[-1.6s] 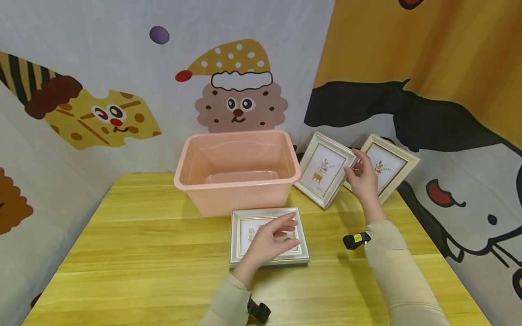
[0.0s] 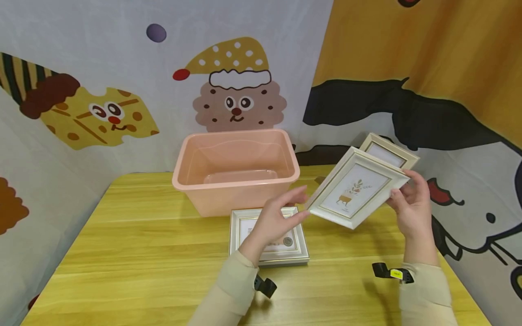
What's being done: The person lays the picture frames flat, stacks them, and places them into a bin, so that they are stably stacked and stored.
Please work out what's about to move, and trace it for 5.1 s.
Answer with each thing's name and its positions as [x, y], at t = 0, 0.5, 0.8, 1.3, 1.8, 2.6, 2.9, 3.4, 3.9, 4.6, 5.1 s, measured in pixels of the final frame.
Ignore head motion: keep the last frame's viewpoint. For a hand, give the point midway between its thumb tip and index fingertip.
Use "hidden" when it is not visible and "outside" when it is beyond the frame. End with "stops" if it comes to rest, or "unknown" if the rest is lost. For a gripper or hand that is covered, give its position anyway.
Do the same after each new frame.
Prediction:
white picture frame with deer print: [356, 188] [355, 195] [353, 198] [349, 201] [344, 198] [339, 195] [339, 194] [337, 192] [331, 193] [319, 202] [309, 209]
left hand: [310, 200] [315, 189] [316, 186] [312, 191] [312, 203] [313, 211] [311, 213] [305, 213] [293, 208] [277, 205] [266, 203]
right hand: [400, 179] [399, 182] [396, 183] [390, 183] [385, 181] [382, 181] [382, 181] [382, 181] [374, 186] [359, 192] [350, 196]

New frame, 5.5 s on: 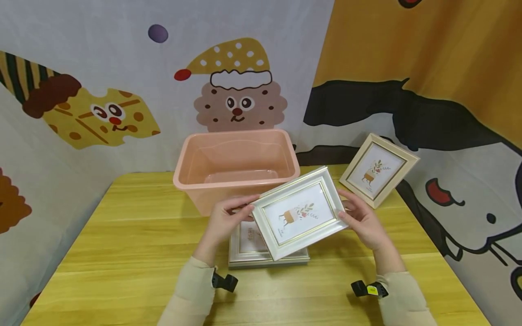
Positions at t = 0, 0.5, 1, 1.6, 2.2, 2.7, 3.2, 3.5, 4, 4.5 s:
white picture frame with deer print: [299, 214] [287, 219] [277, 223] [270, 227] [269, 227] stops
left hand: [257, 203] [244, 203] [235, 205] [228, 202] [229, 208] [231, 209] [233, 209] [233, 211] [233, 214] [234, 222]
right hand: [340, 202] [328, 209] [319, 214] [311, 218] [309, 220] [308, 222] [307, 223] stops

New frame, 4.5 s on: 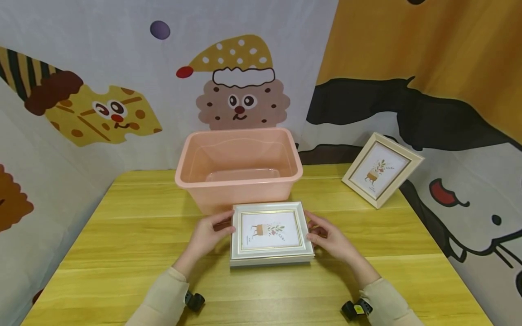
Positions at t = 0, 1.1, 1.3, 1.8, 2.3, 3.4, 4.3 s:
left hand: [236, 221] [234, 221] [234, 220] [241, 217] [257, 221] [289, 225] [311, 232]
right hand: [307, 225] [318, 221] [323, 219] [340, 211] [359, 205] [414, 181] [420, 160]

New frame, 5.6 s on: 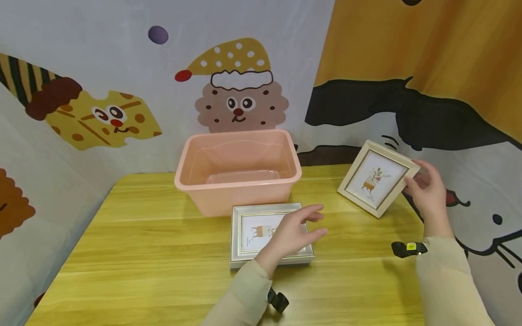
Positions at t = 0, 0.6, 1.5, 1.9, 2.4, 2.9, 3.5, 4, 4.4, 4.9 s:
beige picture frame with deer print: [377, 178] [372, 189] [371, 196] [363, 200] [359, 198] [356, 191] [355, 189] [355, 188] [354, 188] [345, 187]
left hand: [328, 219] [336, 204] [334, 191] [332, 193] [330, 201] [333, 212] [330, 215] [326, 216] [321, 213] [312, 208]
right hand: [414, 168] [411, 175] [409, 173] [396, 173] [391, 174] [388, 174] [386, 174] [388, 173] [389, 174] [382, 178]

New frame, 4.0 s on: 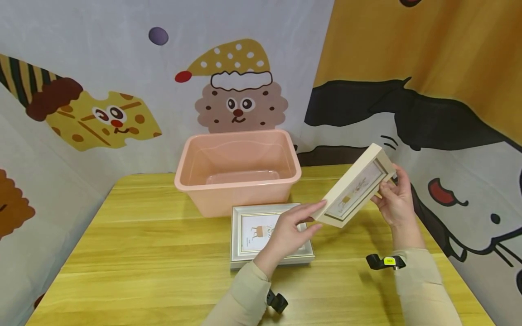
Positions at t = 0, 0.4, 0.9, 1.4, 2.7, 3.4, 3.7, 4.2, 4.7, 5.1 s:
beige picture frame with deer print: [355, 187] [353, 187] [345, 186] [338, 188] [310, 201] [293, 209] [287, 211] [278, 215] [271, 221] [271, 224]
left hand: [326, 215] [321, 213] [312, 208] [301, 204] [267, 199] [249, 197] [243, 197] [234, 197] [228, 200] [229, 202]
right hand: [387, 173] [388, 174] [381, 178] [376, 182] [350, 192] [335, 202] [330, 206] [320, 213] [314, 223] [313, 227]

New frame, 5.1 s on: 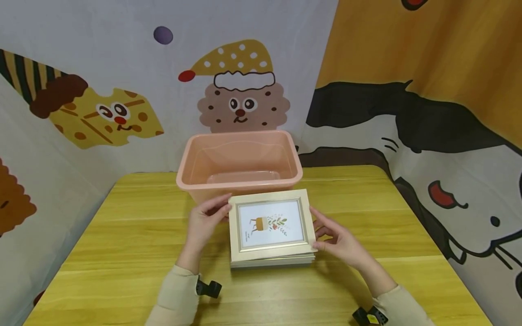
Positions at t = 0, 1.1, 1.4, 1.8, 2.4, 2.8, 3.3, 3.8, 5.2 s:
left hand: [231, 202] [235, 211] [236, 212] [236, 212] [237, 213] [236, 213] [231, 221] [229, 226] [238, 228]

